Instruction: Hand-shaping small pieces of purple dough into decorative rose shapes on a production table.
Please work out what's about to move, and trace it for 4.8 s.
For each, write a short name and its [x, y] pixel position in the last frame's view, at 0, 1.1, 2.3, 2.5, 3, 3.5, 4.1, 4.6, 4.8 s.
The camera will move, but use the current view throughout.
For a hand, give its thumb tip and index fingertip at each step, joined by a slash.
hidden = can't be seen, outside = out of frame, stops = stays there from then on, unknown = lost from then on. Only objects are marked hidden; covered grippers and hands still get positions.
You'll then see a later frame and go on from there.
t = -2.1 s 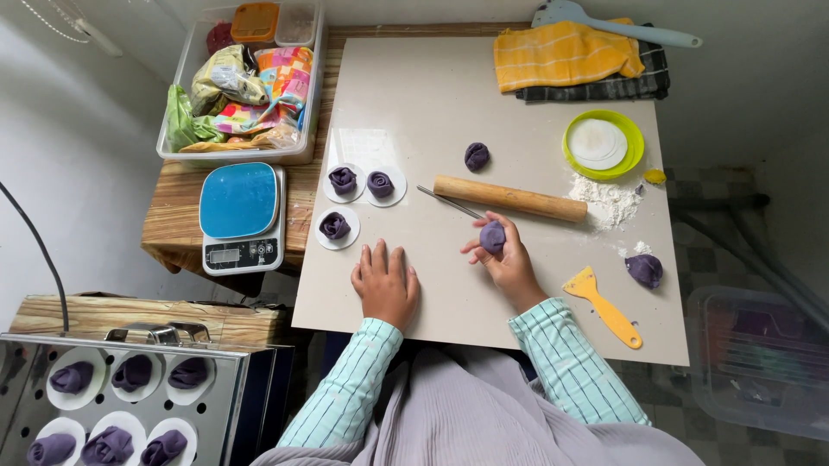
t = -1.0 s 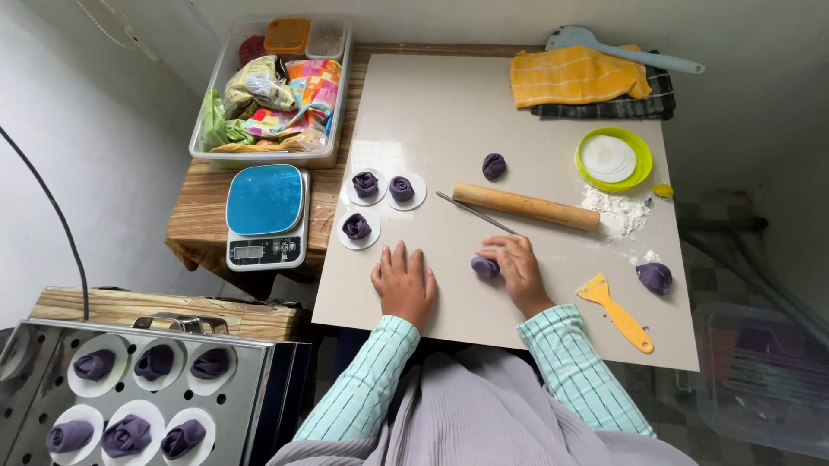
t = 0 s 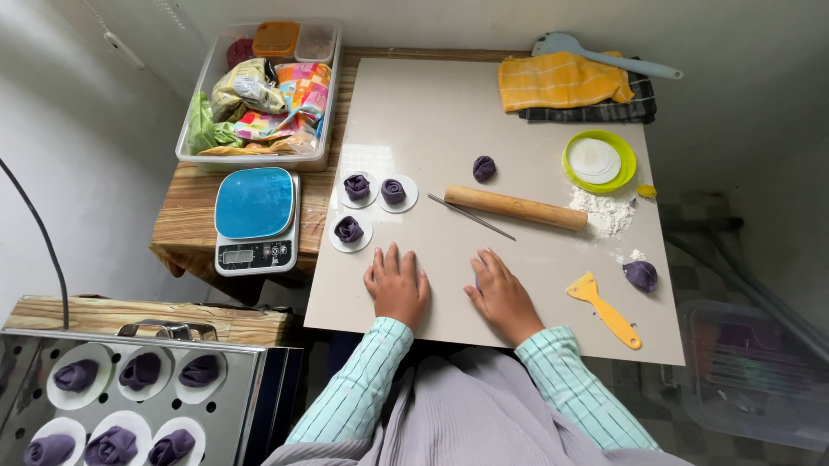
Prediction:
right hand: [471, 284]/[473, 262] [464, 277]/[454, 257] [469, 277]/[464, 260] [466, 290]/[460, 264] [487, 290]/[482, 268] [485, 282]/[480, 274] [477, 278]/[474, 262] [478, 293]/[485, 274] [474, 294]/[477, 273]

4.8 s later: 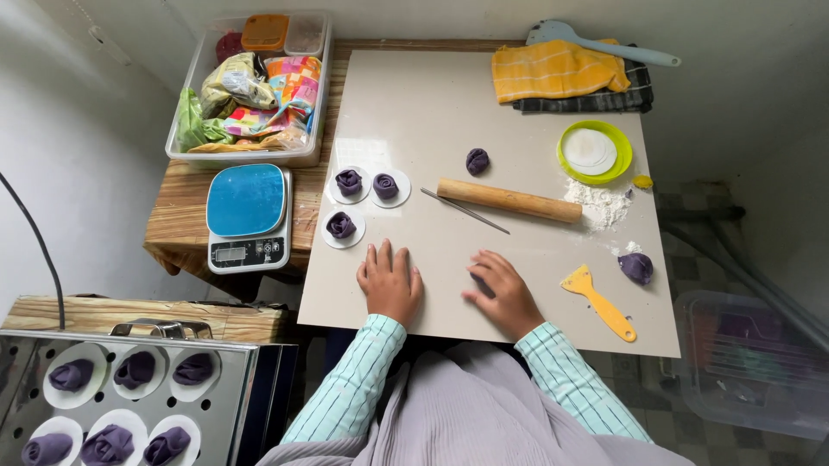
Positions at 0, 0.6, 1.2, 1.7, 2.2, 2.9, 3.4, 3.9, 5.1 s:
small purple dough piece: hidden hidden hidden hidden [472, 278] [484, 271] [515, 266] [503, 265] [483, 282]
left hand: [413, 270]/[406, 252] [413, 270]/[407, 252] [413, 270]/[407, 251] [413, 270]/[406, 251] [414, 270]/[407, 251] [415, 270]/[408, 252] [414, 270]/[408, 251] [461, 277]/[463, 258] [480, 284]/[484, 275]
right hand: [466, 290]/[469, 268] [467, 277]/[461, 260] [468, 273]/[463, 253] [473, 296]/[469, 272] [466, 287]/[452, 269] [477, 278]/[478, 257] [499, 257]/[505, 255] [490, 268]/[496, 250] [484, 286]/[469, 268]

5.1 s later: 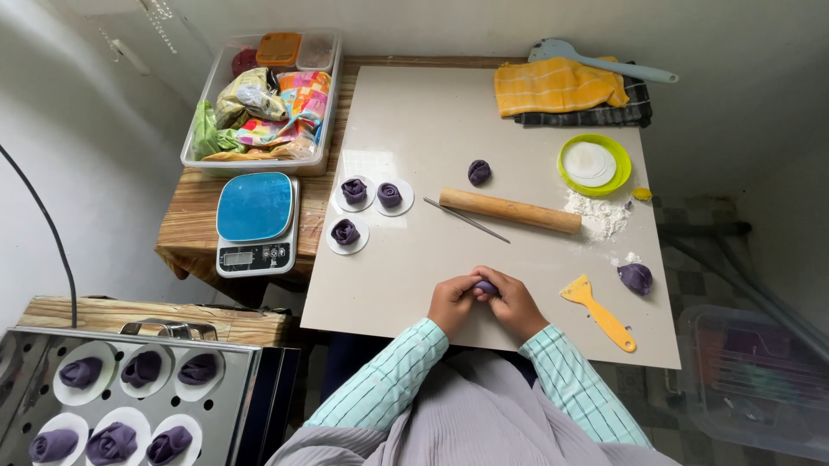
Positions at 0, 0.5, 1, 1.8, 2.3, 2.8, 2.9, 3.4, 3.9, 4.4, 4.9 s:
small purple dough piece: [486, 286] [480, 280] [483, 277] [478, 289] [481, 281] [480, 278] [479, 281] [484, 284] [517, 279] [517, 297] [524, 308]
left hand: [484, 289]/[487, 280] [472, 272]/[479, 264] [488, 283]/[489, 269] [472, 282]/[473, 279] [472, 274]/[476, 275] [476, 282]/[481, 261] [473, 281]/[481, 265] [472, 276]/[484, 272] [505, 328]/[511, 299] [507, 346]/[511, 308] [447, 393]/[450, 367]
right hand: [487, 291]/[473, 272] [471, 296]/[474, 260] [487, 279]/[481, 271] [464, 303]/[467, 266] [478, 284]/[474, 266] [486, 291]/[477, 255] [471, 298]/[473, 257] [477, 284]/[479, 268] [509, 287]/[513, 267] [509, 308]/[514, 279] [515, 312]/[512, 301]

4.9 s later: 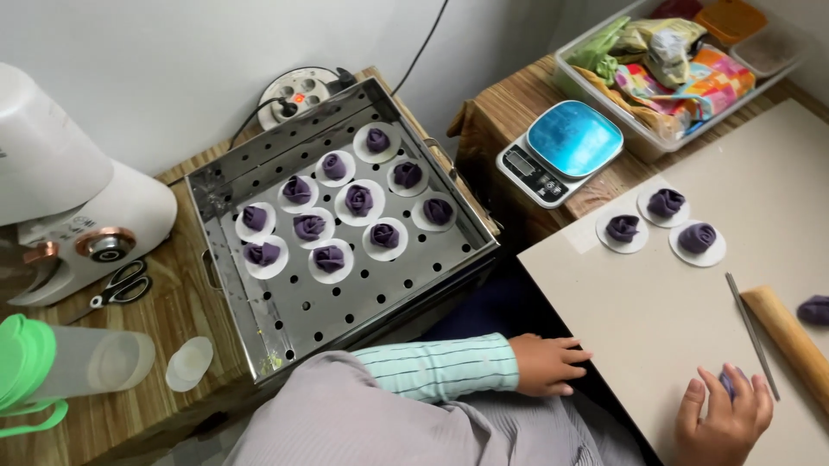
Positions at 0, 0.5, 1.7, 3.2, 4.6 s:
small purple dough piece: [731, 384] [714, 406] hidden hidden hidden
left hand: [569, 391]/[582, 375] [476, 330]/[484, 319] [397, 321]/[388, 326] [367, 328]/[378, 327] [335, 428]/[339, 420]
right hand: [703, 382]/[704, 371] [590, 341]/[598, 347] [547, 334]/[559, 301] [524, 297]/[516, 265] [524, 246]/[502, 209]

